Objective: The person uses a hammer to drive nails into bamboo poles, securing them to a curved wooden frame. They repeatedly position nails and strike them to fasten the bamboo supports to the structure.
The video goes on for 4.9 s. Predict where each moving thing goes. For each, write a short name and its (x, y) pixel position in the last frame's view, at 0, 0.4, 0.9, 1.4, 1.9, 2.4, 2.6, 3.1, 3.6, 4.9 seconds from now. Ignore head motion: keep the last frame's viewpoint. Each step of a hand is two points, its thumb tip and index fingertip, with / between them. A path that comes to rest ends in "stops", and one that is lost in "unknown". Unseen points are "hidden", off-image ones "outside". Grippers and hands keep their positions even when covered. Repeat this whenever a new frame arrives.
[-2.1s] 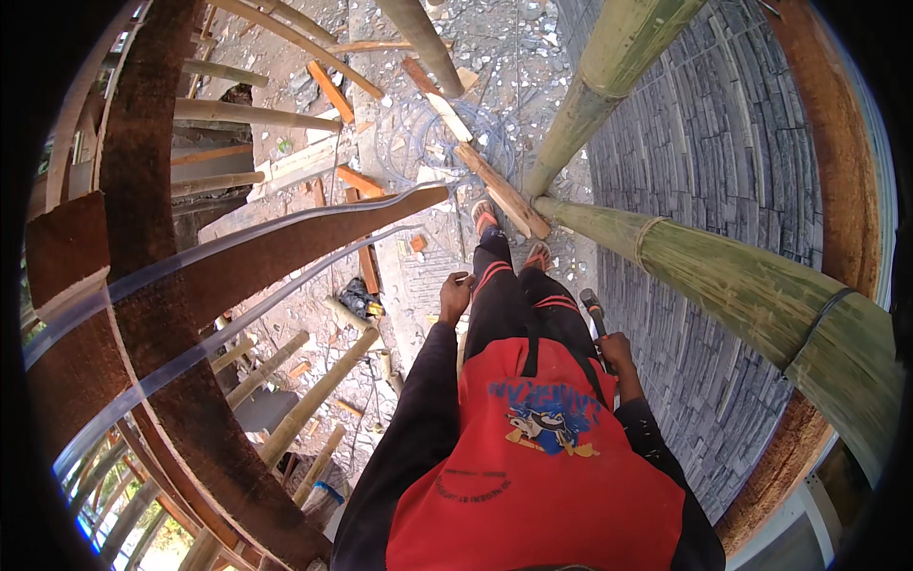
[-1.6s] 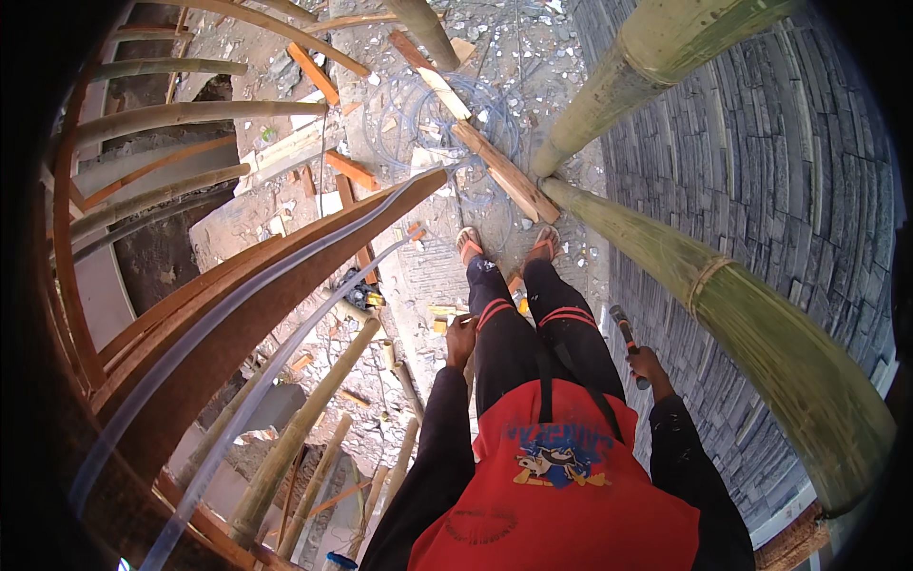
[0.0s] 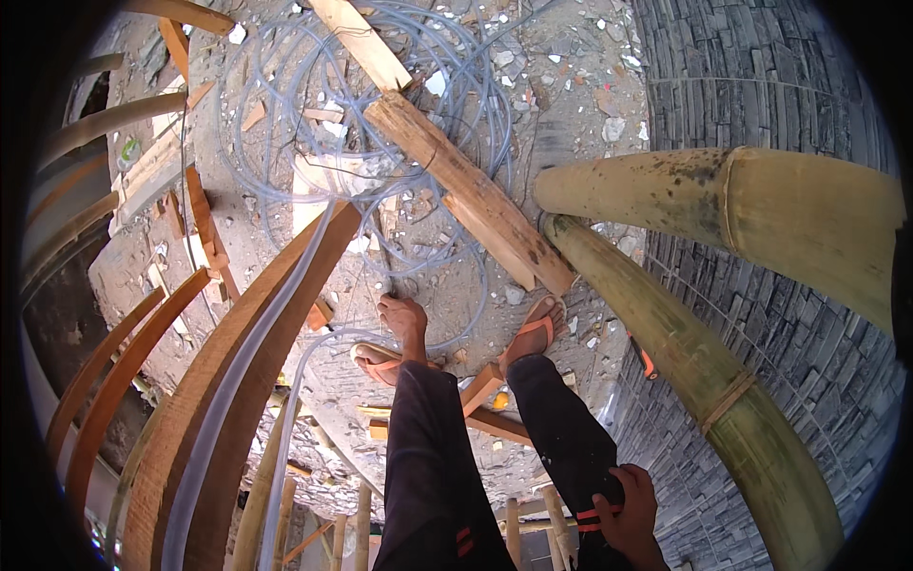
long metal bar: (384, 260) (395, 269) (408, 462) outside hidden hidden hidden hidden hidden hidden
left hand: (402, 296)/(384, 296) (415, 318)/(413, 313) (428, 438)/(437, 435) (520, 498)/(528, 490) outside unknown
right hand: (598, 506)/(615, 475) (585, 494)/(600, 467) (568, 486)/(582, 464) (531, 463)/(522, 450) outside unknown

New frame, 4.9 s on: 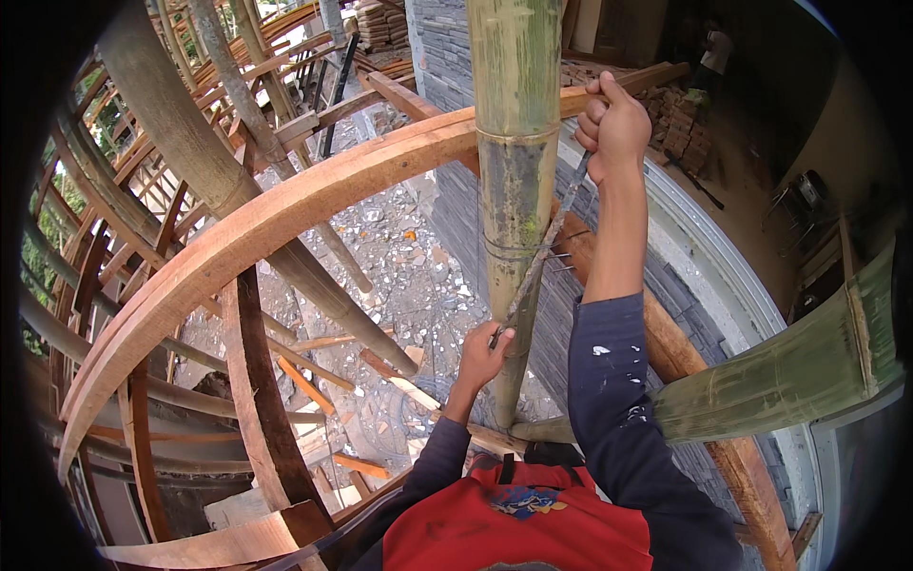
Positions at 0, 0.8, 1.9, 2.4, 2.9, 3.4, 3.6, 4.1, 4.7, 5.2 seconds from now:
long metal bar: (544, 250) (551, 237) (546, 249) (545, 257) (539, 233) (546, 215) (522, 171) (494, 294) (537, 223) (545, 246)
left hand: (510, 330)/(496, 340) (491, 328)/(476, 344) (464, 331)/(458, 341) (461, 336)/(447, 342) (473, 173)/(462, 171) (429, 540)/(411, 531) (444, 236)/(436, 245) (451, 336)/(443, 338) (459, 299)/(445, 317) (445, 299)/(423, 319)
right hand: (606, 75)/(592, 91) (619, 78)/(619, 107) (635, 109)/(634, 132) (651, 126)/(648, 154) (653, 201)/(646, 223) (727, 130)/(729, 166) (670, 13)/(666, 32) (571, 221)/(566, 254) (678, 107)/(665, 145) (679, 139)/(672, 171)

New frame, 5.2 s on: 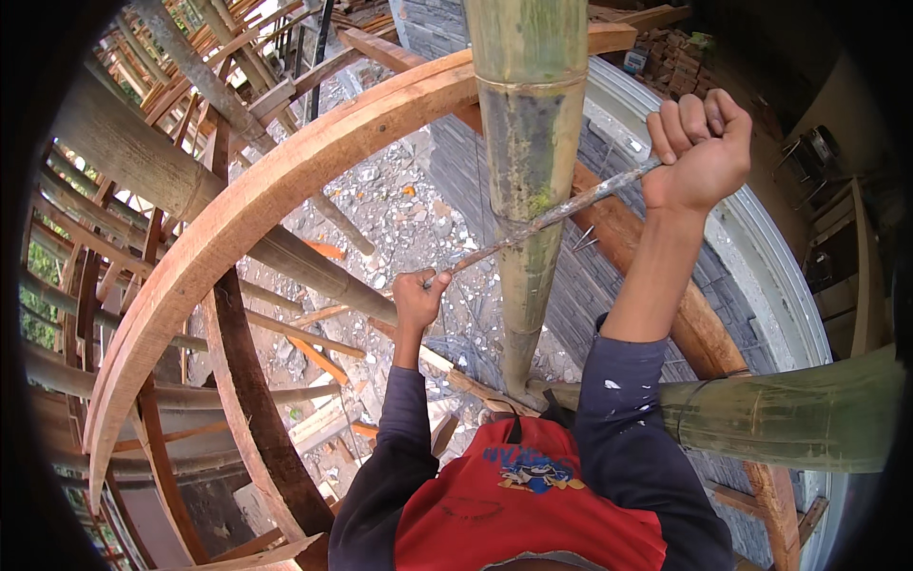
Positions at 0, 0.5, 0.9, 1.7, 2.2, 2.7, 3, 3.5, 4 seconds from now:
long metal bar: (559, 213) (583, 217) (571, 212) (570, 191) (561, 177) (546, 162) (537, 155) (530, 150) (519, 226)
left hand: (448, 271)/(425, 292) (454, 266)/(444, 282) (472, 279)/(462, 295) (478, 283)/(471, 294) (491, 309)/(489, 336) (486, 312)/(482, 336) (487, 310)/(485, 337) (490, 311)/(489, 335) (481, 319)/(479, 326)
right hand: (728, 95)/(718, 133) (766, 127)/(744, 137) (736, 96)/(703, 92) (702, 109)/(697, 73) (617, 118)/(624, 94) (550, 521)/(533, 509) (829, 489)/(822, 474) (786, 286)/(790, 244) (571, 129)/(573, 74)

